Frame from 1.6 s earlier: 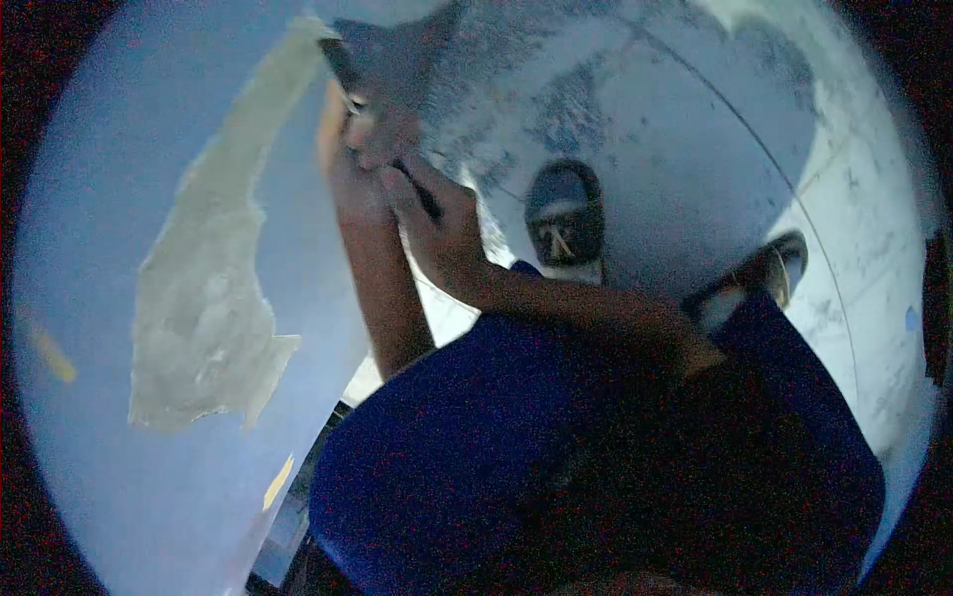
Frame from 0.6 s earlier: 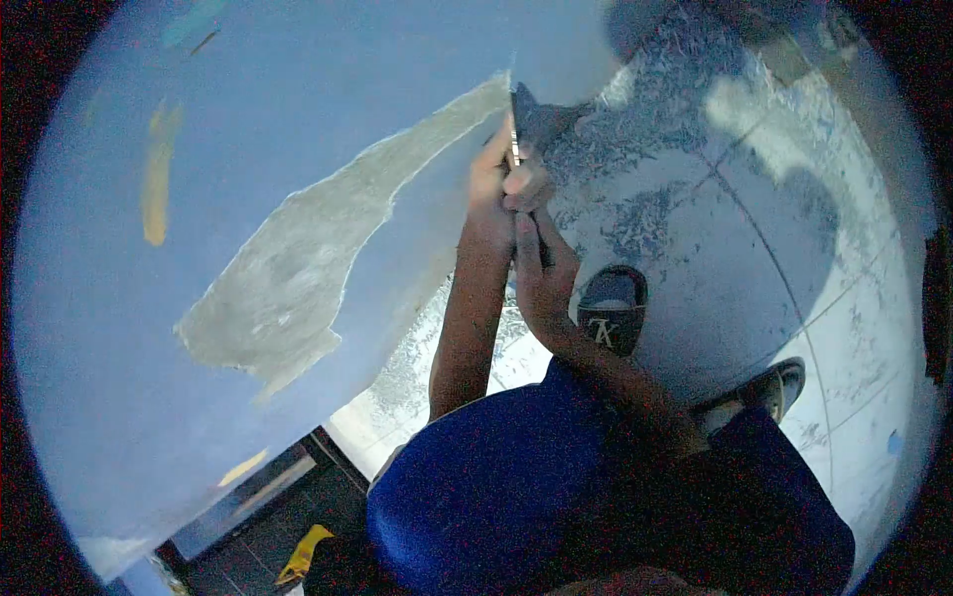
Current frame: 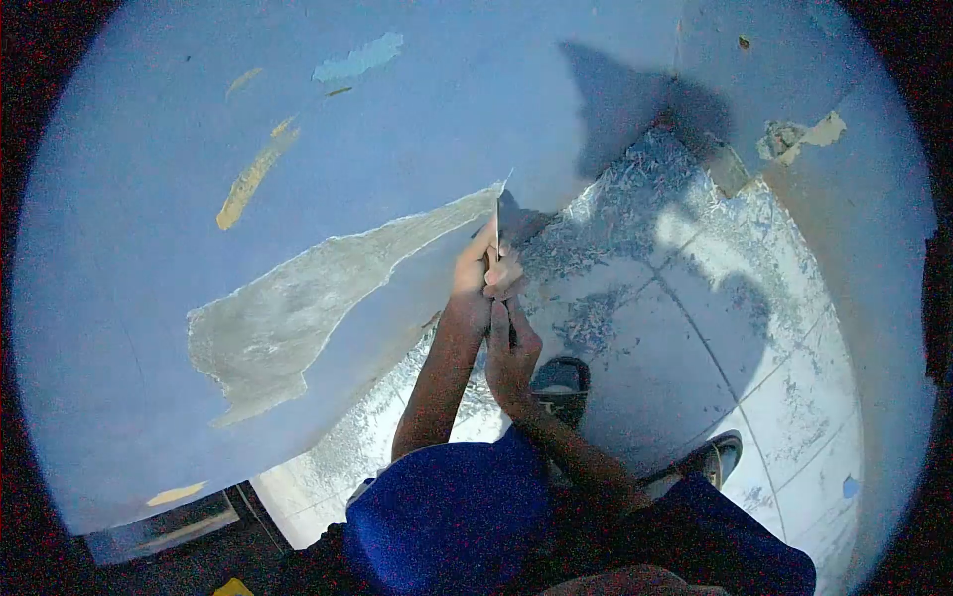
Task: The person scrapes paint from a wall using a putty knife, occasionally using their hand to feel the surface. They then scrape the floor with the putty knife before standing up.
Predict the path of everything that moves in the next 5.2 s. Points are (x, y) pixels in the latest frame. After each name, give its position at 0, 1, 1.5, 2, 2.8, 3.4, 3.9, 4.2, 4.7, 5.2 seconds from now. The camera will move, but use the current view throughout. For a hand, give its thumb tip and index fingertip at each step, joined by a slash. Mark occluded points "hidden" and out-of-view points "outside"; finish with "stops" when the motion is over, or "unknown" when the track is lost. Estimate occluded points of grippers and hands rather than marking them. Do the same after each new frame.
metal putty knife with black handle: (499, 256) (487, 273) (495, 252) (482, 274) (487, 263) (488, 262) (504, 256) (490, 263) (505, 251) (496, 258)
left hand: (485, 220)/(499, 246) (478, 241)/(492, 259) (484, 215)/(498, 244) (481, 239)/(497, 250) (483, 233)/(498, 250) (476, 225)/(497, 245) (489, 217)/(506, 242) (482, 218)/(499, 241) (497, 218)/(514, 239) (488, 217)/(507, 243)
right hand: (498, 309)/(497, 296) (491, 322)/(486, 304) (498, 305)/(495, 294) (487, 323)/(484, 310) (492, 317)/(492, 308) (490, 315)/(488, 307) (504, 301)/(500, 290) (497, 309)/(489, 301) (504, 300)/(499, 289) (501, 306)/(489, 302)

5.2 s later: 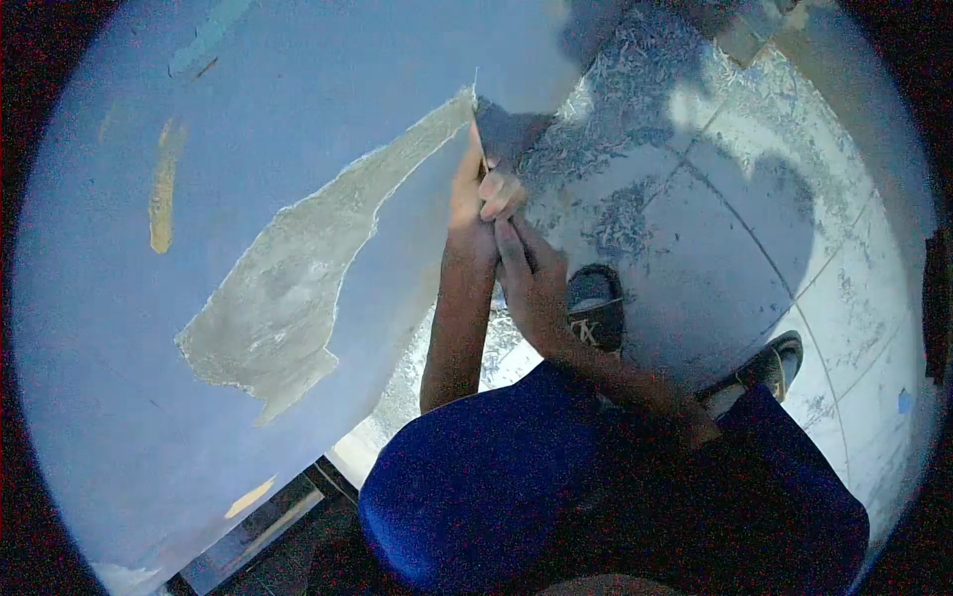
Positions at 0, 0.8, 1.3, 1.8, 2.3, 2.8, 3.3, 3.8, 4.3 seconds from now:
metal putty knife with black handle: (488, 174) (478, 187) (493, 154) (489, 160) (474, 172) (492, 152) stops
left hand: (467, 132)/(494, 154) (452, 145)/(478, 172) (463, 122)/(487, 138) (459, 122)/(496, 135) (457, 135)/(464, 159) (466, 121)/(484, 139) (470, 123)/(485, 134) (478, 130)/(491, 154) (478, 130)/(486, 152)
right hand: (507, 226)/(495, 224) (499, 241)/(492, 231) (505, 215)/(500, 203) (505, 220)/(508, 204) (496, 243)/(500, 208) (506, 221)/(508, 191) (511, 220)/(513, 200) (515, 224)/(501, 224) (505, 217)/(495, 208)

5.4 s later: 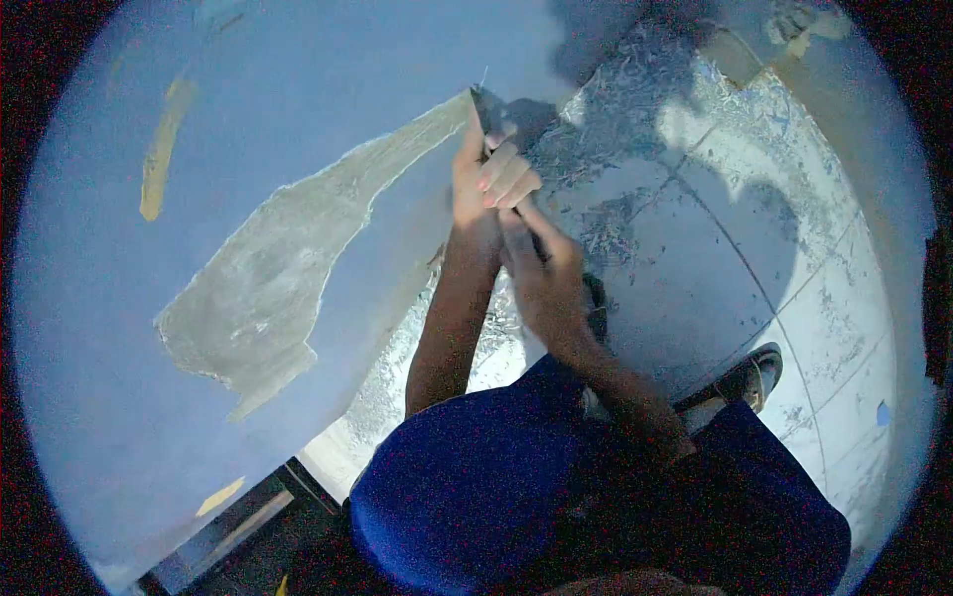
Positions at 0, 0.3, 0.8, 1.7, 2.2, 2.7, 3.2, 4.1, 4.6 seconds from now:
metal putty knife with black handle: (494, 153) (493, 153) (499, 149) (490, 156) (500, 151) (486, 182) (505, 159) stops
left hand: (468, 119)/(498, 142) (462, 119)/(485, 142) (475, 115)/(505, 137) (456, 127)/(493, 131) (470, 110)/(497, 131) (483, 141)/(508, 148) (507, 132)/(531, 141) (520, 147)/(537, 154) (525, 150)/(543, 157)
right hand: (511, 221)/(507, 206) (498, 224)/(494, 205) (506, 213)/(499, 199) (496, 228)/(488, 212) (511, 215)/(503, 197) (510, 232)/(507, 253) (523, 217)/(525, 245) stops

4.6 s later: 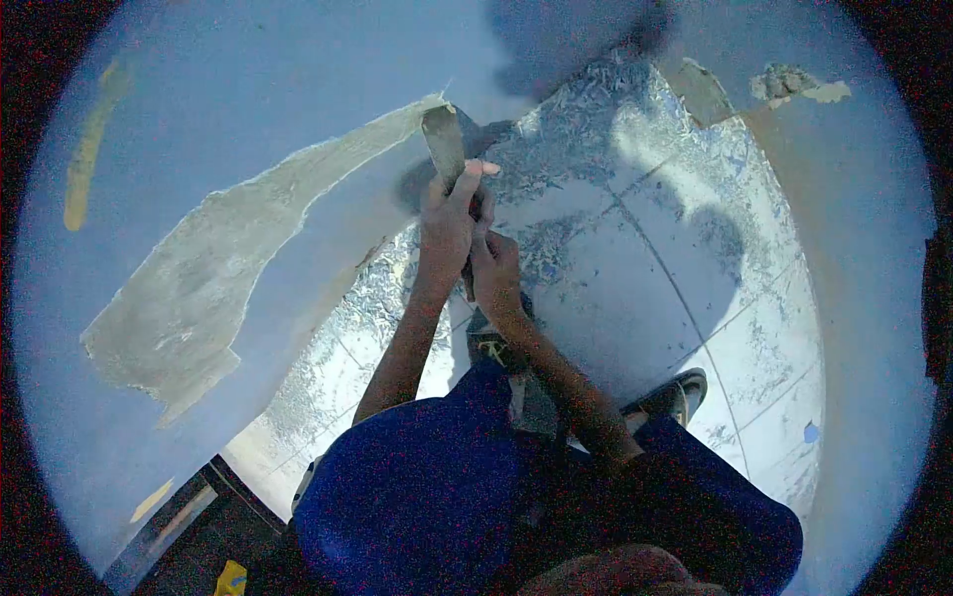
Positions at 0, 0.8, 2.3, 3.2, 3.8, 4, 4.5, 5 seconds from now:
left hand: (476, 167)/(492, 176) (445, 153)/(467, 163) (457, 119)/(483, 154) (466, 125)/(485, 155) (461, 128)/(480, 164) (470, 125)/(483, 149) (461, 110)/(481, 147) (464, 115)/(479, 141)
right hand: (466, 234)/(459, 255) (461, 234)/(455, 257) (459, 225)/(461, 236) (461, 225)/(459, 235) (463, 227)/(466, 238) (463, 220)/(465, 228) (465, 216)/(465, 225) (469, 213)/(471, 223)

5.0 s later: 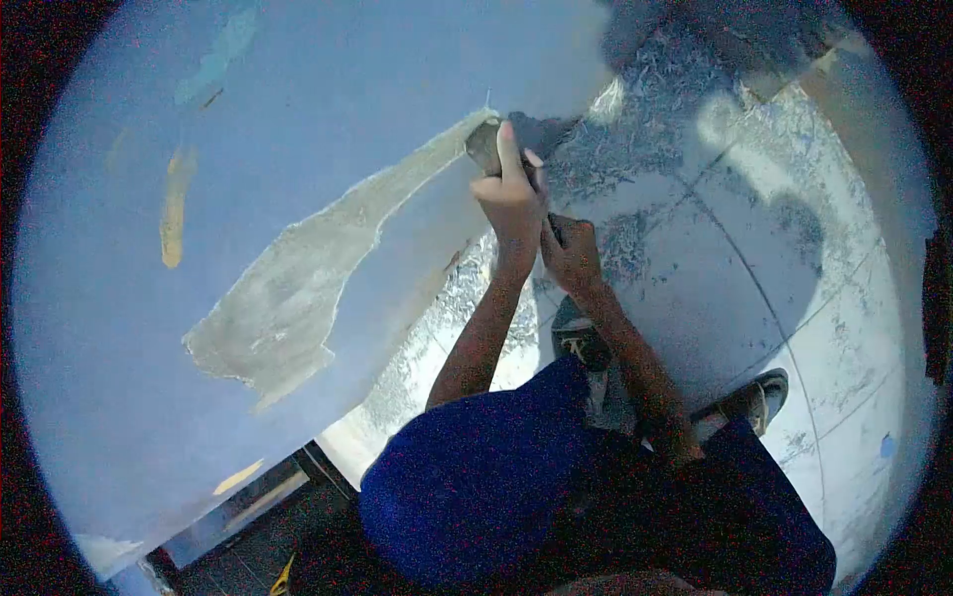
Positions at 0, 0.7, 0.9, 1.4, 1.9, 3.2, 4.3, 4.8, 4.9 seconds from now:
left hand: (508, 125)/(529, 148) (502, 143)/(533, 164) (512, 147)/(506, 133) (504, 125)/(533, 155) (512, 129)/(513, 136) (508, 126)/(522, 140) (512, 143)/(530, 172) (515, 133)/(532, 156) (507, 135)/(524, 155)
right hand: (535, 216)/(541, 224) (538, 229)/(540, 257) (541, 231)/(540, 259) (532, 239)/(540, 231) (540, 220)/(539, 252) (533, 225)/(544, 244) (538, 232)/(545, 257) (536, 222)/(545, 251) (536, 220)/(548, 249)

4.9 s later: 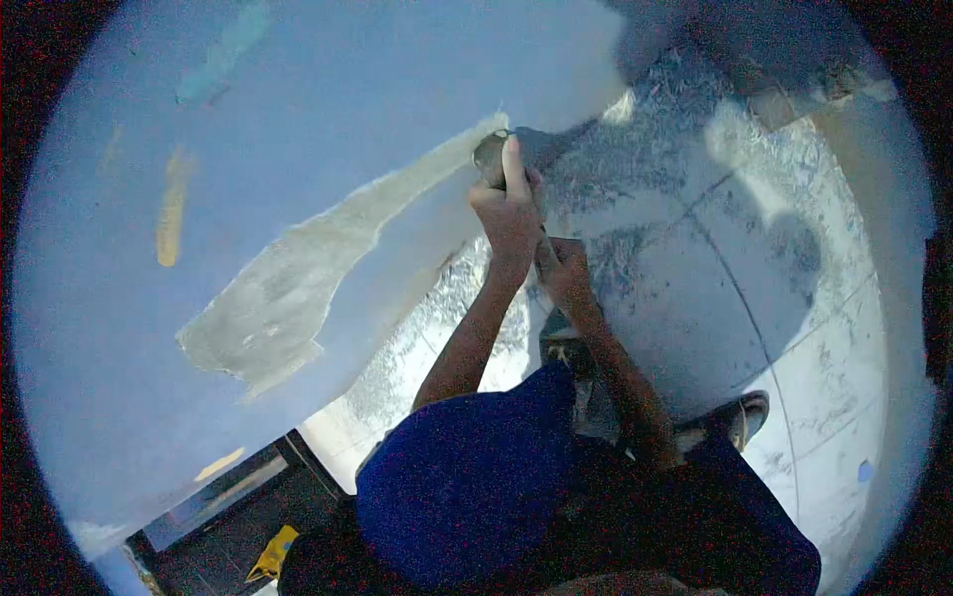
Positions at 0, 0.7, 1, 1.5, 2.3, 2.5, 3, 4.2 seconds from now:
metal putty knife with black handle: (517, 188) (519, 184) (528, 177) (527, 180) (610, 170) (635, 163) (651, 239) (632, 282)
left hand: (515, 145)/(530, 166) (521, 136)/(536, 158) (525, 115)/(547, 148) (524, 131)/(548, 160) (569, 211)/(523, 171) (575, 179)/(528, 127) (574, 248)/(530, 193) (578, 244)/(583, 247)
right hand: (535, 230)/(544, 260) (539, 230)/(544, 257) (548, 232)/(550, 251) (548, 213)/(556, 239) (637, 209)/(663, 232) (681, 191)/(720, 189) (680, 232)/(691, 205) (672, 317)/(685, 307)

